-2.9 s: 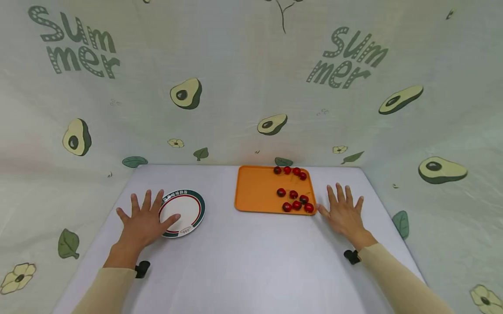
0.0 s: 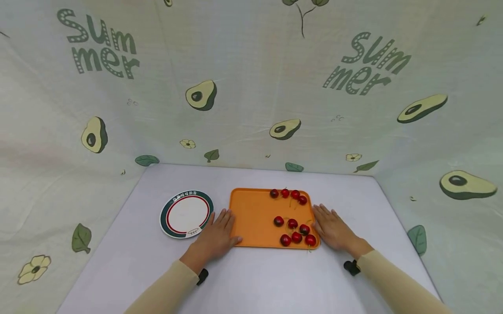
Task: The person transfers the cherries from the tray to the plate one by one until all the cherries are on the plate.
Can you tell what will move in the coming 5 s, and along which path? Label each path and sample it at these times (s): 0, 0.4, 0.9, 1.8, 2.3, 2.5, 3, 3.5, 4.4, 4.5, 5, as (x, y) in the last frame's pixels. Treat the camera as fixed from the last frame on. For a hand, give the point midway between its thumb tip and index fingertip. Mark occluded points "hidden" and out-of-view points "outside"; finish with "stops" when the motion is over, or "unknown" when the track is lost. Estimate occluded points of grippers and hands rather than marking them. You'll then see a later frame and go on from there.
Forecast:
white plate with green rim: (187, 214) (187, 214) (187, 214) (200, 217) stops
left hand: (238, 230) (221, 217) (169, 198) (183, 212) stops

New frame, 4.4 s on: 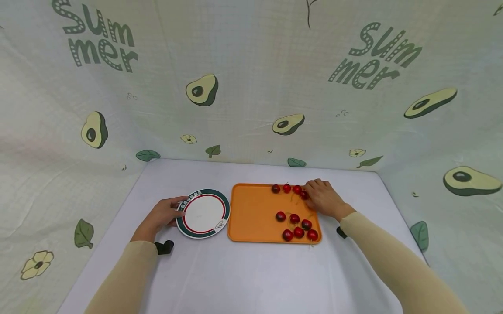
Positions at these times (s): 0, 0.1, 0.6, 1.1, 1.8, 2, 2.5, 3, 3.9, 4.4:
red cherry: (304, 194) (304, 194) (305, 198) (305, 201) (303, 200) (303, 200) (303, 201) (303, 202) (290, 196) (252, 193)
right hand: (308, 197) (307, 197) (309, 201) (309, 204) (307, 204) (307, 203) (306, 205) (305, 204) (292, 198) (254, 195)

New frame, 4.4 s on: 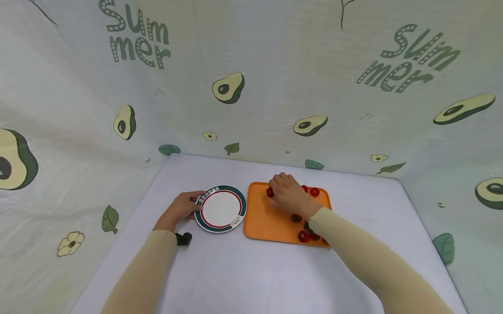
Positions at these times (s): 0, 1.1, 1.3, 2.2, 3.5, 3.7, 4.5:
red cherry: (270, 192) (230, 197) stops
right hand: (273, 194) (231, 199) (230, 199) (272, 193) (317, 195) stops

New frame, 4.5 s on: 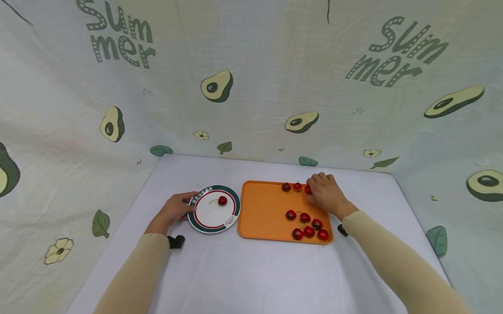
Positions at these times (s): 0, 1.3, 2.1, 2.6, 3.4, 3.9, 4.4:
red cherry: (308, 189) (242, 193) (229, 202) (222, 203) stops
right hand: (311, 192) (244, 194) (230, 203) (223, 203) (272, 194) (320, 206) (324, 222)

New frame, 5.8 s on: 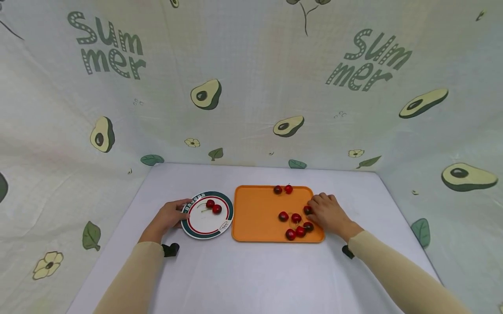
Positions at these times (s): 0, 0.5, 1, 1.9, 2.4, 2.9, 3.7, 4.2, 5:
red cherry: (308, 210) (306, 205) (290, 198) (241, 203) (227, 205) (220, 208) stops
right hand: (311, 213) (308, 209) (293, 201) (244, 205) (229, 207) (221, 210) (246, 203) (282, 203) (312, 227)

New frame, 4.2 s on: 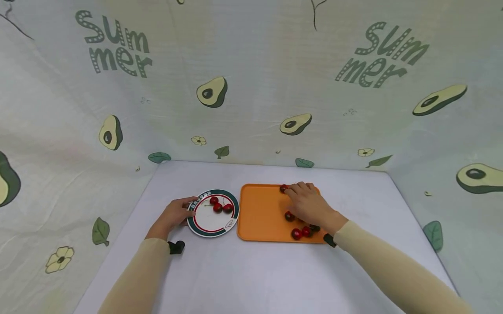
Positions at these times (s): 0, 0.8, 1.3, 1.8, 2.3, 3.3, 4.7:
dark red cherry: (314, 227) (314, 227) (315, 228) (315, 224) (315, 209) (283, 195) (234, 197)
right hand: (288, 203) (319, 228) (316, 230) (318, 228) (319, 213) (286, 197) (235, 199)

